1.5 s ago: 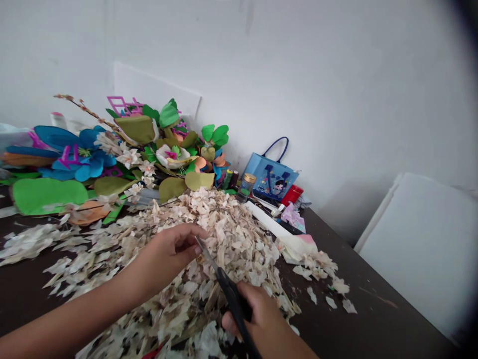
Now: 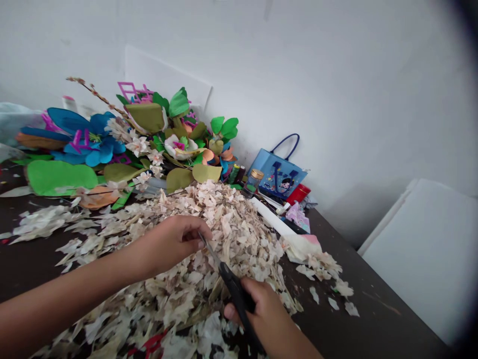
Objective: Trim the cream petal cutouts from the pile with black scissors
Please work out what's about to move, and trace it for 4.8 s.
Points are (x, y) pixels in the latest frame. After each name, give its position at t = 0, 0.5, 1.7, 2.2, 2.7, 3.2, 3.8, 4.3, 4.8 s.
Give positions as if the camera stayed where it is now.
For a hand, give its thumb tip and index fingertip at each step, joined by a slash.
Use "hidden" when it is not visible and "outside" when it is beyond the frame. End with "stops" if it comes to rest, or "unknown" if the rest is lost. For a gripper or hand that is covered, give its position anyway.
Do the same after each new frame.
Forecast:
black-handled scissors: (227, 275) (226, 274) (238, 266) (237, 266) (235, 267) (235, 266) (237, 264) (235, 265) (240, 266)
left hand: (205, 242)/(209, 243) (201, 241)/(209, 231) (196, 241)/(202, 245) (201, 244)/(211, 245) (198, 244)/(207, 248) (189, 238)/(201, 234) (202, 231)/(193, 232) (205, 235)/(207, 235) (201, 227)/(206, 226)
right hand: (225, 308)/(231, 304) (226, 307)/(234, 305) (231, 294)/(239, 295) (231, 295)/(241, 297) (229, 294)/(242, 298) (229, 294)/(240, 297) (231, 292)/(240, 294) (230, 290)/(241, 296) (231, 295)/(240, 299)

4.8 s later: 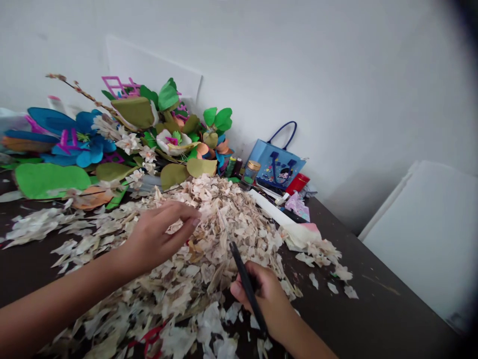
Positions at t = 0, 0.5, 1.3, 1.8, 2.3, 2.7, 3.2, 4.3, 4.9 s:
black-handled scissors: (237, 257) (236, 263) (231, 271) (233, 271) (231, 267) stops
cream petal cutout: (200, 214) (201, 207) (211, 225) (217, 231) (215, 229) (208, 223) stops
left hand: (193, 221)/(199, 220) (202, 211)/(198, 192) (217, 227)/(207, 227) (221, 233)/(213, 236) (222, 235)/(212, 235) (210, 221)/(209, 226) (211, 222)/(209, 230) (214, 226)/(211, 233) (213, 225)/(209, 237)
right hand: (228, 285)/(238, 289) (233, 297)/(231, 291) (224, 311)/(222, 282) (229, 311)/(225, 293) (226, 308)/(230, 301) (228, 305)/(232, 300) (228, 307)/(225, 293) (225, 306)/(224, 298) (227, 302)/(226, 293)

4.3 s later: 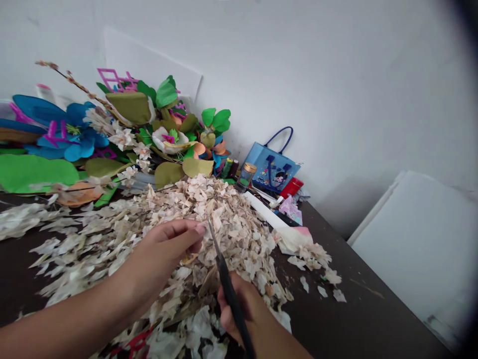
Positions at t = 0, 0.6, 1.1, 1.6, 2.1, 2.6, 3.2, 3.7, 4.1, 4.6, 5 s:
cream petal cutout: (205, 227) (204, 227) (202, 224) (202, 222) (199, 223) (198, 230) (196, 238) (198, 243) (201, 244) (197, 242) (194, 234)
left hand: (209, 228)/(205, 235) (208, 227)/(203, 239) (203, 226)/(200, 238) (205, 224)/(201, 230) (201, 224)/(199, 213) unknown
right hand: (216, 311)/(216, 302) (218, 306)/(218, 297) (210, 307)/(220, 301) (216, 304)/(215, 297) (214, 315)/(216, 298) (214, 321)/(217, 304) (216, 321)/(222, 305) (214, 319)/(225, 307) (215, 318)/(222, 306) (218, 296)/(226, 298) (216, 301)/(225, 301)

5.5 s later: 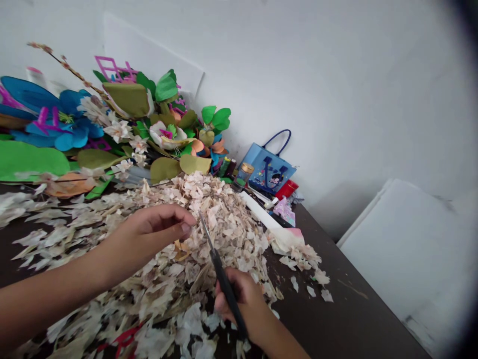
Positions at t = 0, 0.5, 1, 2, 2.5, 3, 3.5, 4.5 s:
black-handled scissors: (218, 265) (215, 272) (212, 274) (216, 268) stops
cream petal cutout: (192, 229) (191, 232) (189, 232) (189, 226) (192, 222) (191, 220) (191, 226) (196, 228)
left hand: (193, 226)/(193, 227) (193, 224)/(189, 208) (191, 225)/(190, 206) (193, 224)/(191, 206) (192, 222)/(187, 221) (193, 224)/(185, 224) (192, 227)/(184, 229) (200, 229)/(189, 233)
right hand: (209, 301)/(220, 300) (210, 320)/(215, 305) (207, 321)/(214, 306) (209, 306)/(216, 303) (208, 313)/(212, 299) (204, 314)/(210, 300) (205, 312)/(210, 302) (208, 306)/(213, 295)

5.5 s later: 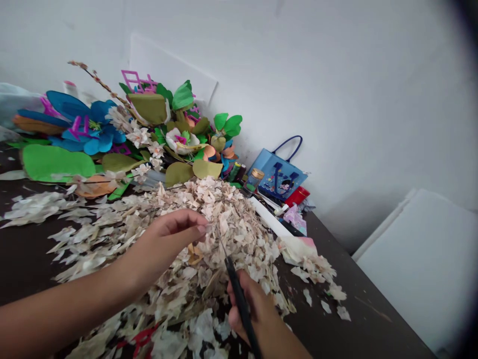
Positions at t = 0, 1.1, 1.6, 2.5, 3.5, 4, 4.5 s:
black-handled scissors: (232, 273) (229, 273) (229, 272) (231, 269) (230, 276) (270, 258) (265, 261)
cream petal cutout: (210, 229) (208, 230) (208, 231) (145, 199) hidden hidden hidden
left hand: (210, 227)/(208, 228) (207, 223)/(208, 212) (207, 228)/(207, 215) (148, 206)/(147, 193) unknown
right hand: (224, 311)/(224, 295) (223, 309)/(228, 299) (225, 304)/(228, 300) (223, 301)/(229, 298) (219, 306)/(228, 301) (243, 279)/(245, 278) (248, 281)/(253, 290)

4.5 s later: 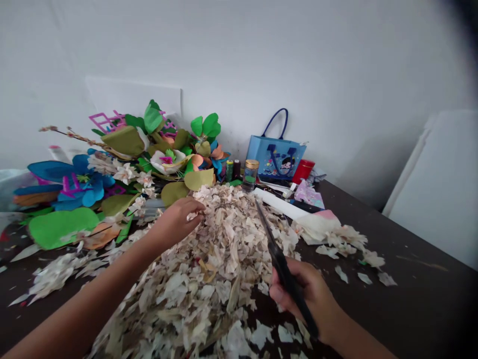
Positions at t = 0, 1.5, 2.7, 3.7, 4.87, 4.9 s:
black-handled scissors: (278, 258) (254, 272) (251, 270) (250, 273) stops
cream petal cutout: (193, 215) (228, 228) (228, 228) (227, 232) (225, 229) (224, 229)
left hand: (203, 217)/(207, 214) (229, 232)/(226, 242) (229, 226)/(217, 214) (229, 229)/(216, 213) (226, 224)/(212, 213) (226, 224)/(212, 213)
right hand: (265, 287)/(275, 292) (254, 315)/(251, 294) (251, 307)/(255, 301) (252, 315)/(258, 308) (252, 311)/(254, 307) (252, 311)/(254, 306)

